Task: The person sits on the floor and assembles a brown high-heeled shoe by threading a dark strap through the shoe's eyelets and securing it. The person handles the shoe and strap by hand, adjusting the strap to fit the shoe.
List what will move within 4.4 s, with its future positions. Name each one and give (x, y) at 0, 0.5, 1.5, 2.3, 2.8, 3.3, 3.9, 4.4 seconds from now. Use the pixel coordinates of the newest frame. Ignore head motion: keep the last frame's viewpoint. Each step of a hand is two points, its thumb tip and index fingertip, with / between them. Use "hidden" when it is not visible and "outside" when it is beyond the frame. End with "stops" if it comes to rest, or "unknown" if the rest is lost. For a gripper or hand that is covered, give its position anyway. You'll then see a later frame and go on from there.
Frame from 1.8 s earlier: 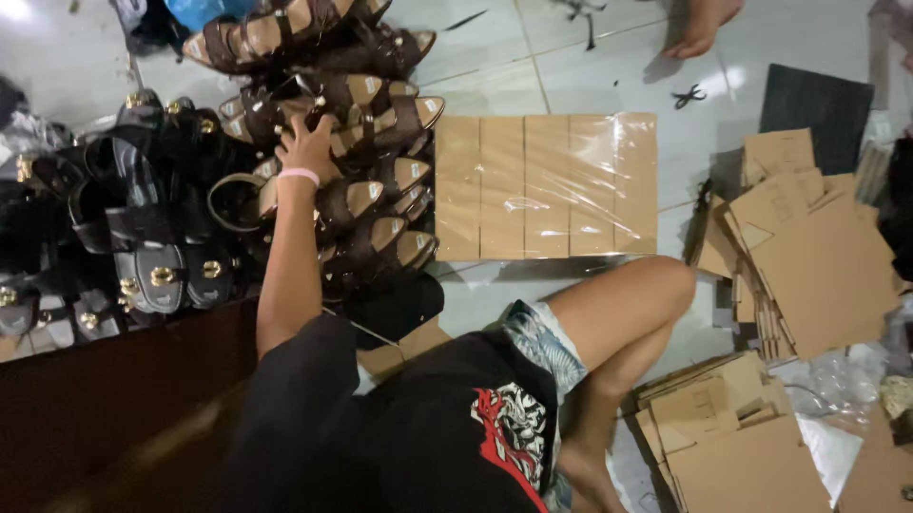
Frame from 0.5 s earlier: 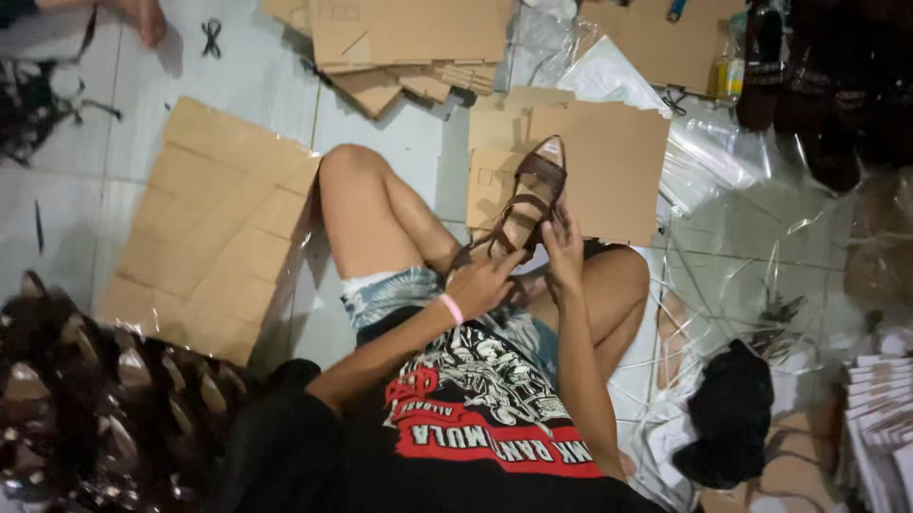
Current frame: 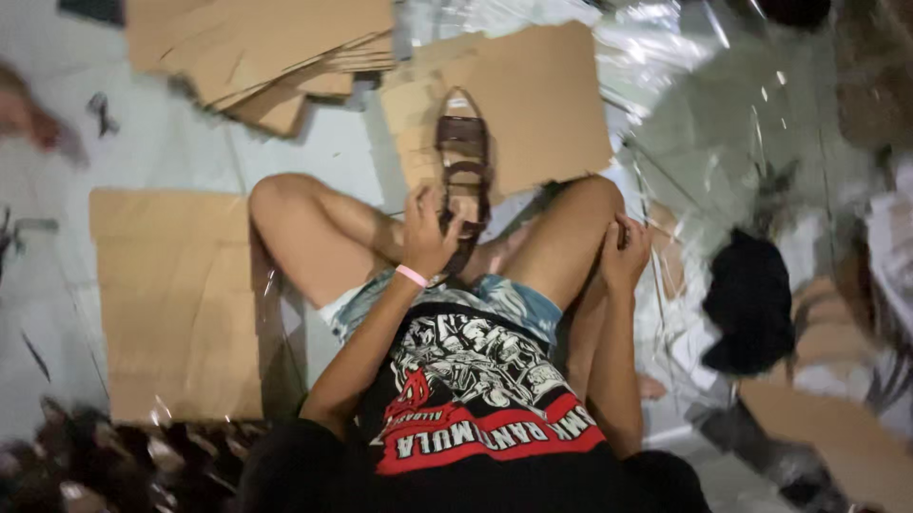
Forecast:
black cloth: (749, 302) (756, 293) (663, 338) stops
bundle of dark brown straps: (767, 197) (767, 197) (767, 210) (621, 258) (628, 235) (632, 304) (594, 197) (520, 177)
thin beige strip: hidden hidden hidden (609, 255) (580, 211) (713, 145) (689, 156) (689, 156)
left hand: (463, 214)/(435, 186) (563, 313)/(574, 296) (560, 305)/(560, 296) (609, 264)/(613, 272) (618, 255)/(618, 242) (726, 134)/(711, 136) (590, 243)/(590, 223) (507, 221)/(505, 196)
right hand: (611, 219)/(618, 211) (726, 294)/(767, 295) (712, 231)/(752, 242) (627, 297)/(627, 294) (606, 294)/(623, 272) (648, 361)/(632, 336) (582, 265)/(578, 254) (534, 190)/(536, 195)

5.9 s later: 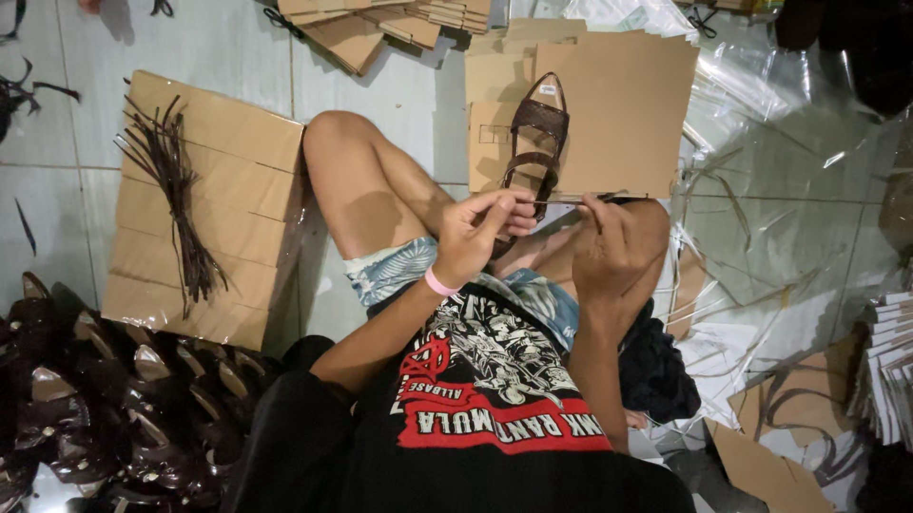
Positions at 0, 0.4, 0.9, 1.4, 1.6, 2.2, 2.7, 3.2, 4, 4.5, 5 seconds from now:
brown pointed sandal with white label: (536, 143) (536, 143) (536, 143) (536, 143) (536, 143) (534, 136) (518, 166) (513, 169) stops
single dark brown strap: (568, 200) (592, 208) (575, 202) (553, 226) (557, 228) (590, 172) (568, 187) stops
left hand: (508, 201)/(527, 199) (535, 243)/(540, 228) (529, 237)/(534, 225) (525, 229)/(525, 208) (529, 221)/(524, 204) (558, 146)/(548, 142) (526, 176)/(527, 166) (518, 181)/(522, 171) (526, 189)/(527, 186) stops
right hand: (591, 210)/(591, 202) (619, 205)/(625, 192) (595, 206)/(606, 180) (536, 227)/(529, 221) (533, 230)/(532, 222) (577, 159)/(576, 159) (550, 175)/(548, 172) (543, 181)/(542, 175) (543, 183)/(545, 178) stops

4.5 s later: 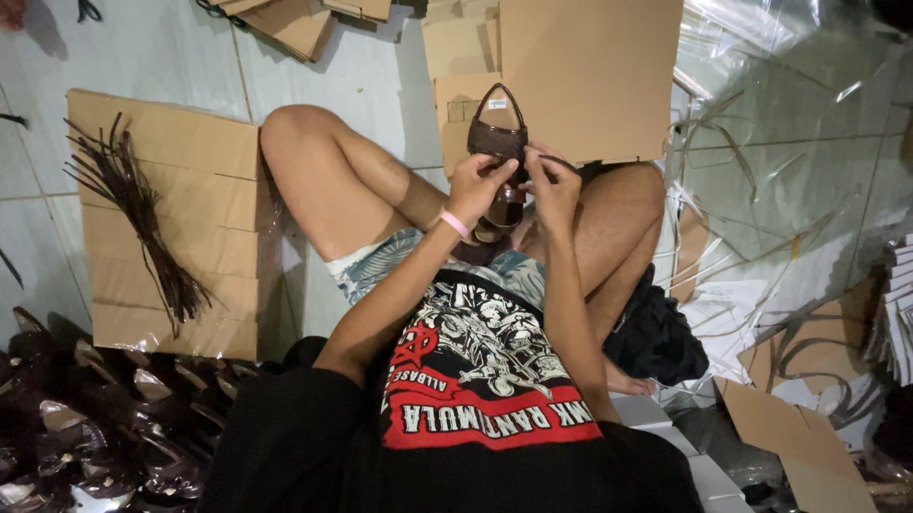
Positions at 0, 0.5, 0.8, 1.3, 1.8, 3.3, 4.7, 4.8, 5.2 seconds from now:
brown pointed sandal with white label: (499, 148) (498, 152) (498, 153) (498, 155) (498, 156) (481, 161) (470, 176) stops
single dark brown strap: (553, 160) (551, 161) (552, 164) (552, 165) (550, 167) (535, 140) (537, 110) (538, 109) (531, 88)
left hand: (516, 164)/(515, 162) (513, 165)/(512, 166) (511, 166)/(511, 166) (512, 166)/(513, 166) (509, 167)/(510, 166) (479, 157)/(491, 151) (473, 170)/(478, 164) stops
right hand: (529, 157)/(526, 155) (528, 158)/(524, 160) (526, 158)/(525, 159) (527, 157)/(525, 158) (525, 163)/(521, 163) (497, 138)/(494, 148) (493, 111)/(502, 116) (492, 109)/(502, 111) (497, 99)/(506, 102)

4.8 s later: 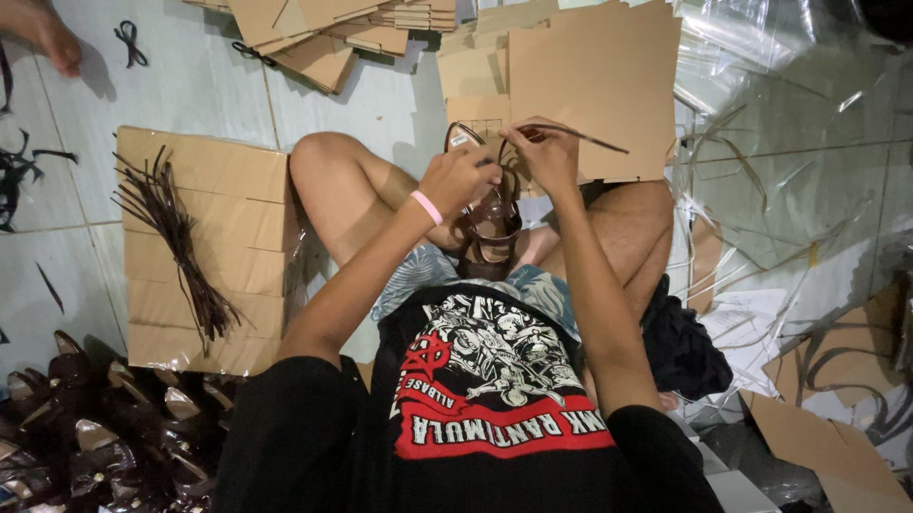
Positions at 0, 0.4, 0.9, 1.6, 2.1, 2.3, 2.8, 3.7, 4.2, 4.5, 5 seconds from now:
brown pointed sandal with white label: (486, 191) (485, 195) (483, 195) (484, 195) (485, 196) (485, 196) (485, 195) (487, 195) (485, 196) (457, 205) (430, 213)
brown pointed sandal: (488, 259) (487, 260) (487, 262) (488, 260) (487, 261) (488, 262) (488, 261) (490, 259) (490, 259) (480, 257) (470, 256)
single dark brown strap: (549, 127) (542, 108) (557, 134) (547, 177) (544, 129) (544, 125) (544, 182) (533, 174) (549, 166) (525, 156) (475, 151)
left hand: (489, 183)/(492, 178) (488, 184)/(496, 179) (490, 174)/(490, 167) (503, 172)/(501, 168) (505, 170)/(503, 170) (502, 168)/(502, 170) (503, 171)/(499, 168) (509, 173)/(505, 168) (502, 180)/(500, 175) (463, 185)/(461, 181) (438, 229)/(434, 197)
right hand: (506, 129)/(515, 131) (510, 119)/(519, 122) (542, 126)/(548, 132) (572, 199)/(565, 190) (576, 107)/(581, 99) (574, 99)/(579, 92) (550, 220)/(541, 216) (527, 209)/(534, 198) (536, 191)/(534, 193) (532, 184)/(533, 177) (473, 194)/(472, 194)

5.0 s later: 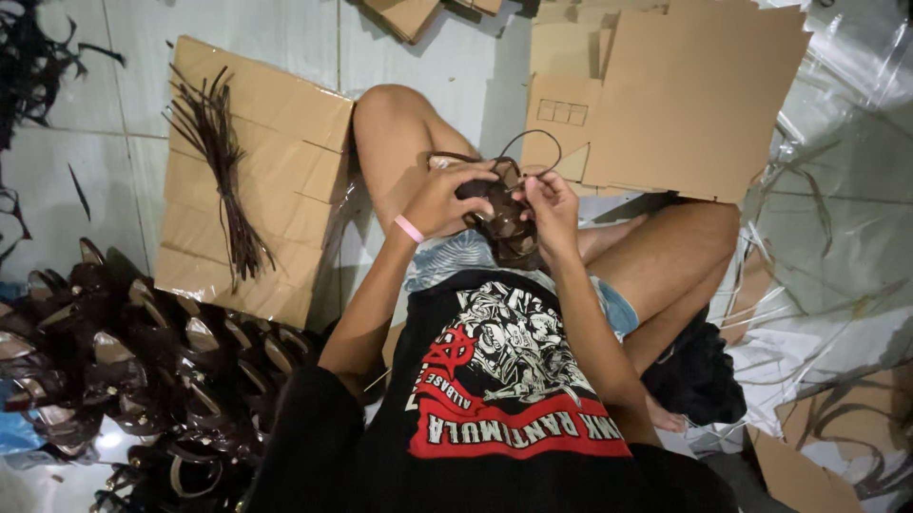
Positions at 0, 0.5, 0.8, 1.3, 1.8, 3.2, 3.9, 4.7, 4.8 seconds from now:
brown pointed sandal with white label: (485, 192) (483, 197) (521, 182) (568, 150) (559, 134) (558, 140) (560, 156) (538, 195) (517, 195)
brown pointed sandal: (516, 245) (512, 249) (520, 248) (598, 230) (599, 217) (591, 220) (588, 227) (579, 236) (569, 233)
single dark brown strap: (542, 135) (551, 141) (631, 150) (635, 101) (589, 118) (560, 115) (559, 104) hidden hidden
left hand: (490, 211)/(492, 176) (480, 195)/(482, 182) (533, 168)/(554, 157) (569, 123)/(569, 113) (572, 115)/(570, 112) (576, 122)/(560, 124) (556, 129)/(557, 124) (544, 180)/(550, 174) (519, 168)/(525, 164)
right hand: (529, 180)/(527, 179) (564, 178)/(560, 175) (683, 160)/(675, 151) (628, 148)/(627, 140) (566, 149)/(572, 140) (555, 153)/(557, 143) (587, 139)/(595, 121) (599, 197)/(595, 200) (579, 208)/(584, 195)

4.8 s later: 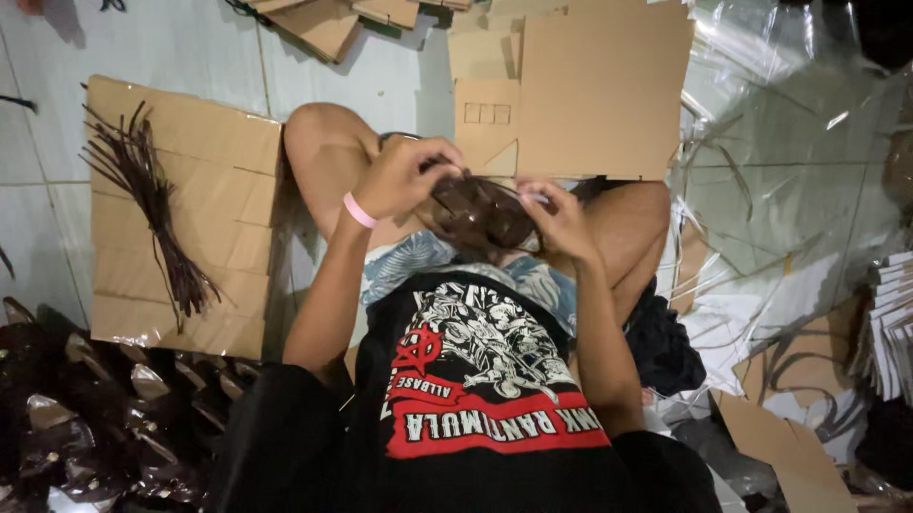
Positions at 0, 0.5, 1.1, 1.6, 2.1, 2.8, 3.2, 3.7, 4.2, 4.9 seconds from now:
brown pointed sandal with white label: (456, 194) (459, 164) (515, 177) (515, 185) (508, 192) (506, 192) (503, 191) (501, 193) stops
brown pointed sandal: (514, 225) (575, 193) (779, 251) stops
single dark brown strap: hidden hidden (535, 136) (537, 167) (517, 157) (515, 154) (514, 150) (507, 153) (500, 156) (497, 158)
left hand: (454, 168)/(459, 163) (416, 133)/(415, 129) (543, 132)/(542, 135) (529, 134)/(527, 134) (515, 144)/(512, 143) (513, 142)/(511, 139) (514, 145)/(512, 143) (505, 154)/(504, 140) (497, 158)/(492, 155) (494, 162)/(489, 158)
right hand: (521, 202)/(525, 189) (613, 223)/(616, 194) (539, 160)/(546, 149) (555, 193)/(560, 192) (525, 166)/(530, 156) (520, 161)/(520, 165) (524, 171)/(527, 164) (515, 167)/(516, 159) (503, 172)/(505, 157) (507, 168)/(508, 161)

